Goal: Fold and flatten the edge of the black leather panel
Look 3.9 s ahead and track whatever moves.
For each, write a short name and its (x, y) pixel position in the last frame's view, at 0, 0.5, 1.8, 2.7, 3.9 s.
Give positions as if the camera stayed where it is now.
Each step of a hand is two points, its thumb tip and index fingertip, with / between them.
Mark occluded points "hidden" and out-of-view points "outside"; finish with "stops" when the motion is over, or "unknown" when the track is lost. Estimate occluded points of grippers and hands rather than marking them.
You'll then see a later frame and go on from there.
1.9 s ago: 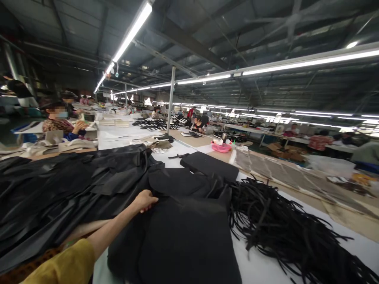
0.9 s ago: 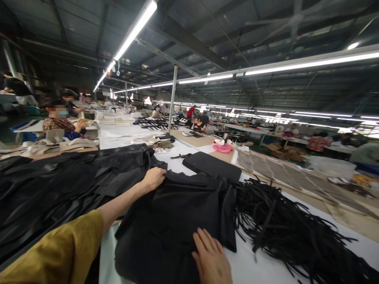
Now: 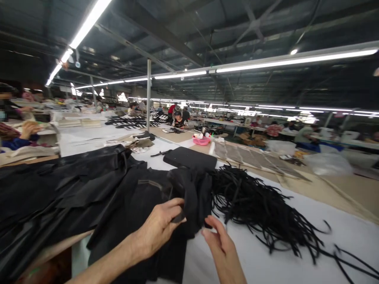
black leather panel: (187, 201) outside outside outside outside
left hand: (186, 216)/(184, 228) outside outside outside (208, 244)/(203, 243)
right hand: (209, 231)/(208, 220) outside/(269, 255) outside/(281, 278) outside outside

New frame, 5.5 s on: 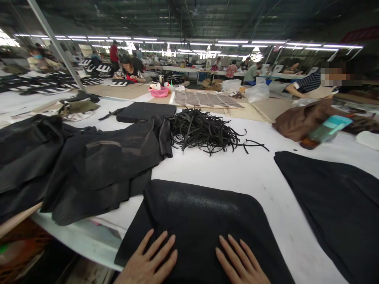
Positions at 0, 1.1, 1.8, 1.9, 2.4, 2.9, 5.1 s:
black leather panel: (198, 235) (197, 216) (196, 219) (196, 219) (197, 217) (202, 223) (213, 213)
left hand: (159, 278)/(177, 255) (170, 197)/(175, 196) (189, 184)/(184, 184) (188, 185)/(182, 186) (191, 174)/(187, 180) (189, 176)/(184, 180) (175, 176)/(171, 176)

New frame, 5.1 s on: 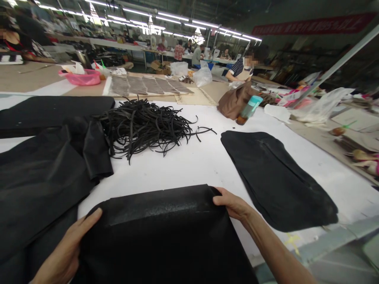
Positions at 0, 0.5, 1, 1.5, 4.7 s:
black leather panel: (166, 241) (172, 233) (172, 217) (173, 216) (125, 246)
left hand: (107, 214)/(108, 210) (111, 208)/(109, 206) (110, 205)/(104, 207) (111, 204)/(106, 205) (93, 205)/(109, 192)
right hand: (214, 202)/(202, 193) (217, 206)/(204, 191) (218, 206)/(205, 194) (218, 206)/(207, 196) (206, 190)/(210, 185)

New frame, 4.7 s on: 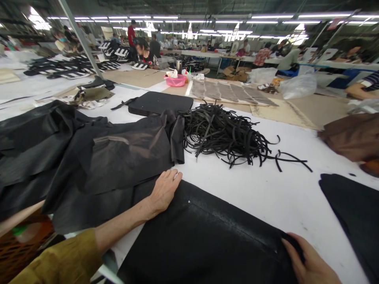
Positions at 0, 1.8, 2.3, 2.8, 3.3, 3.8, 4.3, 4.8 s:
black leather panel: (207, 243) (212, 212) (217, 214) (215, 257) stops
thin black strip: hidden hidden (232, 165) (223, 186) (216, 167) (204, 194) (212, 221) (213, 231)
thin black strip: hidden hidden hidden (243, 172) (261, 169) (262, 198) stops
left hand: (173, 182)/(182, 178) (169, 187)/(180, 187) (200, 189)/(201, 196) (218, 184)/(217, 187) (193, 156)/(192, 158) (203, 192)/(200, 196) (206, 217)/(206, 217) (203, 225)/(199, 223)
right hand: (287, 242)/(289, 236) (274, 217)/(263, 205) (243, 170)/(238, 173) (225, 189)/(220, 190) (254, 179)/(250, 180) (207, 208)/(201, 196) (217, 228)/(218, 242) (217, 232)/(217, 243)

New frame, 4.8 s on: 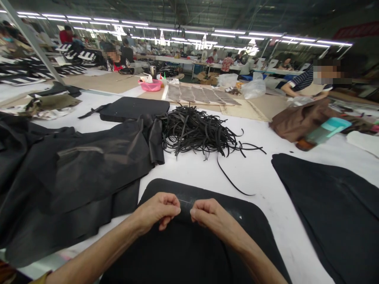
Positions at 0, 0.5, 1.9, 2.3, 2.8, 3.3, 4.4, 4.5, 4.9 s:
thin black strip: (189, 215) (204, 221) (206, 211) (205, 210) (205, 209) (204, 211) (202, 210) (204, 210) (207, 212)
left hand: (181, 211)/(178, 211) (170, 206)/(162, 212) (168, 198)/(166, 202) (167, 198)/(165, 202) (167, 199)/(165, 202) (166, 199)/(164, 199) (163, 214)/(179, 205) (161, 213)/(175, 204) (174, 223)/(187, 209)
right hand: (192, 214)/(194, 223) (244, 233)/(251, 246) (240, 220)/(244, 230) (239, 220)/(246, 233) (239, 219)/(246, 231) (239, 219)/(244, 229) (244, 221)/(248, 226) (244, 222)/(251, 228) (249, 221)/(244, 221)

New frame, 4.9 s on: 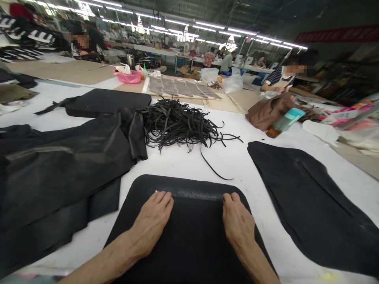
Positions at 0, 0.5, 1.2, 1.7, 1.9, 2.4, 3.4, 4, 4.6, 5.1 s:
thin black strip: (191, 200) (189, 201) (183, 203) stops
thin black strip: (212, 169) (212, 169) (212, 169) (212, 169) (210, 165) (183, 202) (185, 194) stops
left hand: (159, 216)/(172, 201) (156, 213)/(168, 201) (174, 221)/(187, 202) (132, 211)/(148, 203) (144, 204)/(158, 197) (165, 199)/(167, 206) (145, 191)/(145, 194) (143, 190)/(143, 193) (143, 190)/(142, 194) (147, 196)/(152, 200)
right hand: (229, 203)/(225, 203) (241, 206)/(234, 204) (201, 214)/(191, 202) (228, 192)/(224, 195) (221, 176)/(219, 178) (207, 205)/(198, 203) (217, 194)/(222, 204) (217, 194)/(222, 203) (217, 193)/(222, 201) (218, 193)/(220, 199)

